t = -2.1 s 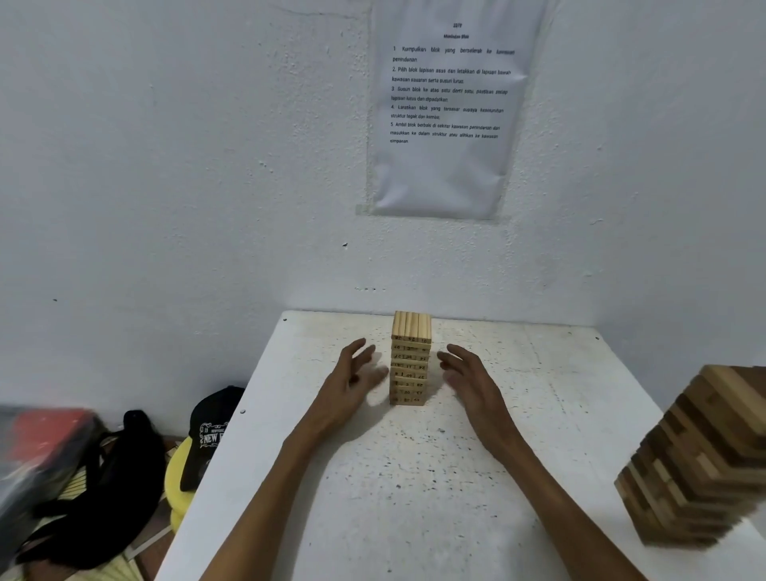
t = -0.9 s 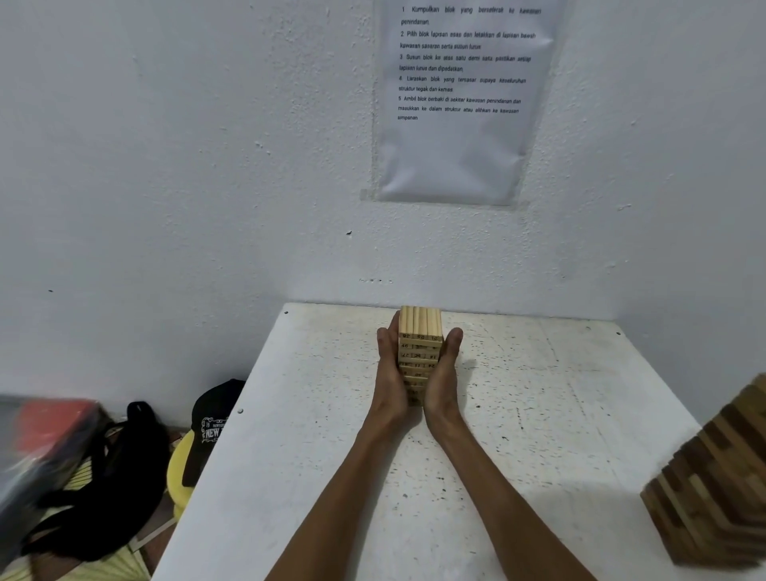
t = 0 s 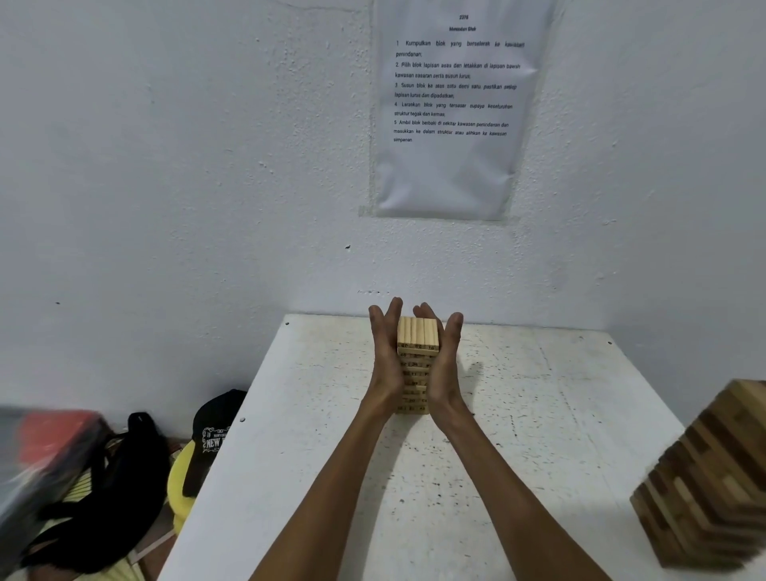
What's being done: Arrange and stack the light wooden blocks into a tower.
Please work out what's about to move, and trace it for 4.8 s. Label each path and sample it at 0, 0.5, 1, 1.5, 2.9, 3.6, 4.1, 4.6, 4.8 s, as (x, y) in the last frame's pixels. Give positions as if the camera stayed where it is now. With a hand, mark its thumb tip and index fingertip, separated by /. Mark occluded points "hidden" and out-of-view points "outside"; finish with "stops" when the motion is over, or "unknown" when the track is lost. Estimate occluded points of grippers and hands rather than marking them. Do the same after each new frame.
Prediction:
left hand: (386, 303)/(405, 300) (360, 303)/(384, 292) (377, 289)/(401, 285) (370, 296)/(391, 283) (405, 361)/(389, 312) (450, 463)/(435, 416) outside/(604, 553) outside/(631, 486) outside/(622, 462)
right hand: (454, 311)/(419, 304) (462, 304)/(427, 293) (455, 299)/(415, 290) (459, 294)/(420, 287) (428, 361)/(439, 310) (479, 462)/(486, 404) outside outside outside/(765, 511)

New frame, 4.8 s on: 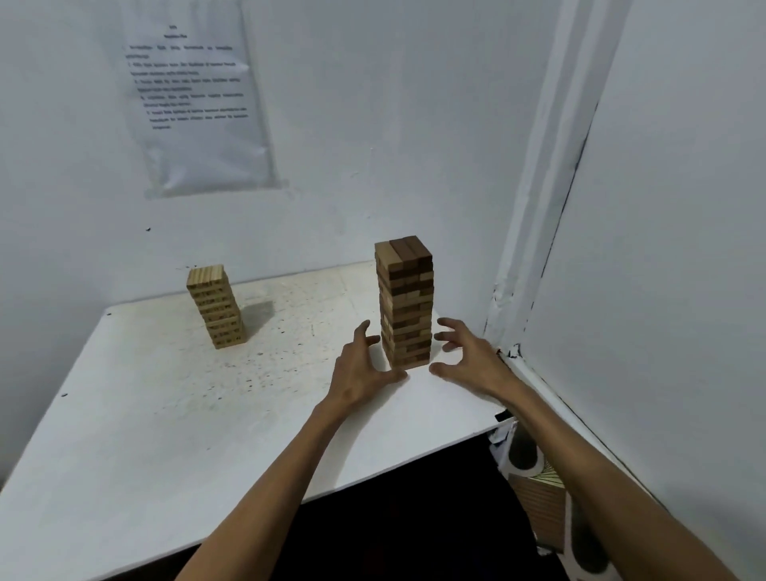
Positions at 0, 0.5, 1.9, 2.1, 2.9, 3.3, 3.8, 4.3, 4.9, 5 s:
tall dark wooden block tower: (406, 303) (407, 302) (404, 301) (388, 300) (322, 276) (319, 275) (319, 273) (318, 275) (317, 267) (317, 267)
left hand: (412, 374)/(366, 322) (411, 365)/(372, 314) (404, 359)/(361, 306) (390, 357)/(345, 303) (329, 324)/(287, 279) (325, 317)/(286, 283) (285, 269)/(309, 277) (289, 279)/(321, 279) (256, 212)/(279, 215) (257, 208)/(278, 210)
right hand: (429, 370)/(439, 321) (427, 360)/(415, 308) (419, 360)/(411, 311) (405, 358)/(397, 305) (340, 330)/(341, 278) (344, 320)/(341, 276) (347, 260)/(321, 274) (345, 268)/(311, 279) (350, 205)/(327, 213) (346, 195)/(322, 207)

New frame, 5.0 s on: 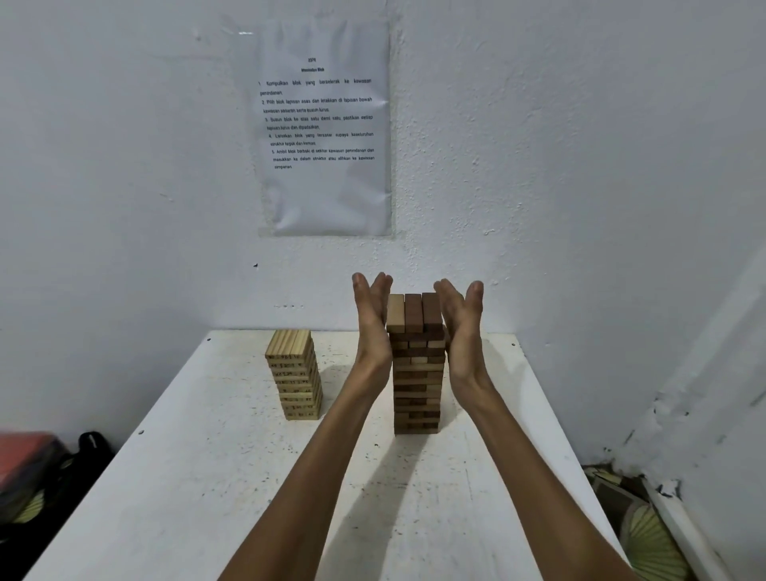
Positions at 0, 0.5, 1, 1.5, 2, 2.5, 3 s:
left hand: (357, 279)/(384, 274) (367, 276)/(401, 273) (363, 277)/(402, 270) (405, 351)/(387, 290) (404, 350)/(379, 289) (401, 419)/(380, 352) (402, 419)/(381, 355)
right hand: (476, 281)/(440, 279) (464, 280)/(426, 275) (464, 280)/(424, 277) (434, 343)/(443, 282) (436, 345)/(446, 289) (429, 412)/(438, 347) (427, 417)/(438, 350)

